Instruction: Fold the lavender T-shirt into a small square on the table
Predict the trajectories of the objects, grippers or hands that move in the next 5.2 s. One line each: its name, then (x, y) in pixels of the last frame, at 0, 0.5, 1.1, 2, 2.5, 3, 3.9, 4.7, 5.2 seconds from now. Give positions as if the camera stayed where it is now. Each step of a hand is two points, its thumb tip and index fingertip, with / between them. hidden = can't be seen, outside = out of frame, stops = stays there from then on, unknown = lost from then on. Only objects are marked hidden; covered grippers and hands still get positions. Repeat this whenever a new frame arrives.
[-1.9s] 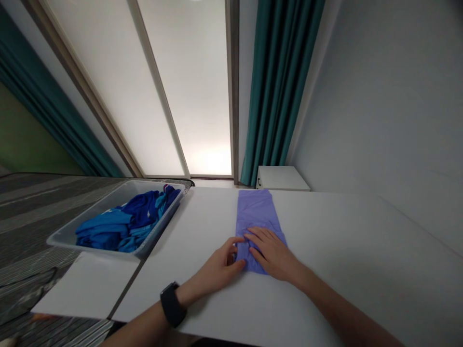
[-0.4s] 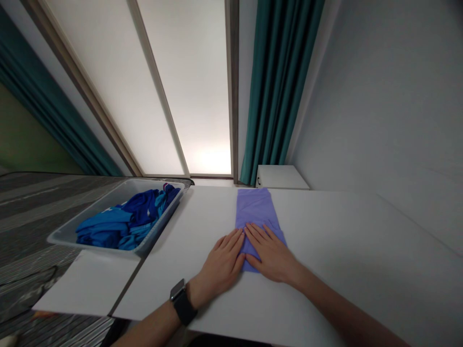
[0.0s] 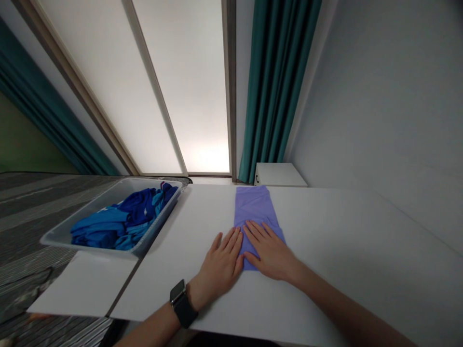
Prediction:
left hand: (240, 256)/(245, 235) (228, 242)/(234, 229) (220, 235)/(225, 234) (231, 250)/(240, 251) (233, 249)/(243, 249) (238, 238)/(240, 236) (242, 230)/(243, 229) (237, 248)/(236, 238) (241, 255)/(238, 237)
right hand: (245, 253)/(243, 229) (245, 252)/(242, 229) (245, 250)/(229, 248) (253, 254)/(250, 250) (253, 255)/(251, 251) (251, 252)/(249, 250) (247, 249)/(246, 244) (247, 243)/(240, 245) (243, 244)/(236, 243)

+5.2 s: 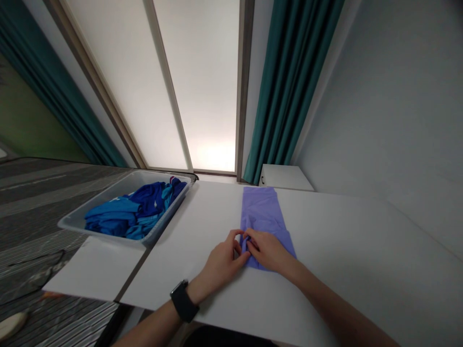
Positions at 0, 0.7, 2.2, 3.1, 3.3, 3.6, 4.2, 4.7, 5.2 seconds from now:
left hand: (247, 254)/(245, 236) (243, 252)/(246, 255) (247, 218)/(247, 218) (244, 217)/(244, 220) (244, 216)/(244, 220) (244, 217)/(244, 220) (259, 236)/(266, 223) (269, 258)/(274, 237) (270, 251)/(277, 230)
right hand: (250, 243)/(243, 242) (266, 221)/(266, 218) (281, 221)/(279, 223) (276, 220)/(273, 221) (281, 216)/(275, 217) (276, 226)/(279, 228) (281, 220)/(275, 221) (281, 220)/(280, 224) (279, 221)/(279, 224)

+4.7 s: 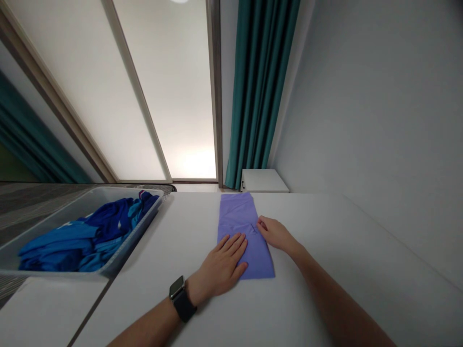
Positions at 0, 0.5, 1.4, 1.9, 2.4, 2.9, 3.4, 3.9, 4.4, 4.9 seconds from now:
left hand: (246, 266)/(250, 244) (246, 259)/(252, 236) (235, 242)/(240, 229) (226, 230)/(226, 223) (227, 232)/(228, 219) (232, 233)/(231, 229) (225, 230)/(227, 224) (224, 226)/(225, 223) (248, 247)/(246, 228) (245, 248)/(245, 230)
right hand: (257, 224)/(257, 228) (255, 225)/(255, 229) (258, 225)/(252, 224) (249, 226)/(250, 225) (250, 225)/(247, 227) (251, 226)/(247, 226) (251, 226)/(246, 225) (252, 224)/(246, 221) (251, 225)/(245, 221) (247, 238)/(241, 227)

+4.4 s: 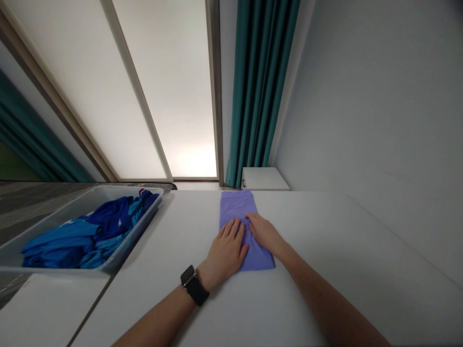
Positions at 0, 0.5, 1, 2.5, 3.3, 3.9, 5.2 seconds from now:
lavender T-shirt: (243, 230) (243, 231) (241, 231) (244, 256) (244, 256) (244, 249) (247, 266)
left hand: (247, 244)/(246, 226) (245, 246)/(245, 228) (234, 246)/(232, 225) (230, 283)/(240, 251) (206, 266)/(230, 248) (212, 283)/(230, 251) (217, 265)/(217, 251)
right hand: (251, 223)/(245, 219) (247, 236)/(241, 224) (243, 239)/(242, 223) (245, 277)/(243, 248) (239, 312)/(232, 299) (244, 292)/(240, 290) (231, 241)/(236, 241)

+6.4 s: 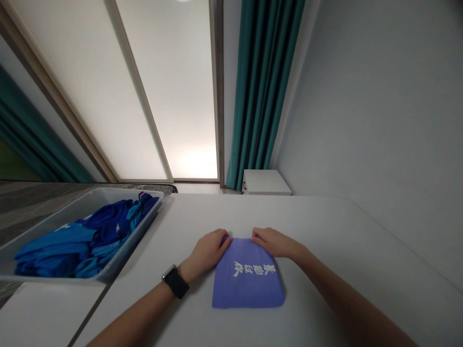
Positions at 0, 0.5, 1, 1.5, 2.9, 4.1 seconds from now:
lavender T-shirt: (247, 273) (246, 267) (246, 266) (246, 266) (250, 253) (248, 252)
left hand: (230, 238)/(228, 244) (229, 234)/(227, 241) (228, 233)/(226, 239) (227, 232)/(224, 239) (230, 255)/(237, 236) (239, 261)/(242, 237)
right hand: (252, 239)/(254, 244) (253, 234)/(253, 237) (254, 232)/(254, 236) (237, 258)/(238, 242) (243, 255)/(240, 231) (246, 250)/(251, 228)

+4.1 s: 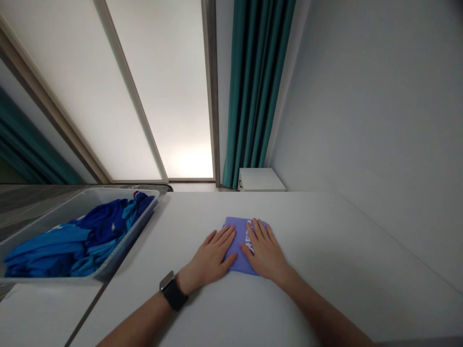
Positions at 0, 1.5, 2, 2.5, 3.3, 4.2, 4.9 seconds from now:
lavender T-shirt: (245, 246) (245, 244) (245, 235) (251, 233) stops
left hand: (236, 255)/(238, 232) (214, 231)/(220, 219) (213, 232)/(221, 222) (220, 240)/(222, 243) (226, 242)/(229, 237) (255, 293)/(258, 263) (263, 292)/(256, 258)
right hand: (242, 244)/(247, 224) (249, 235)/(242, 222) (236, 231)/(232, 219) (239, 245)/(230, 233) (272, 257)/(254, 245) (267, 254)/(253, 242) (273, 256)/(252, 246)

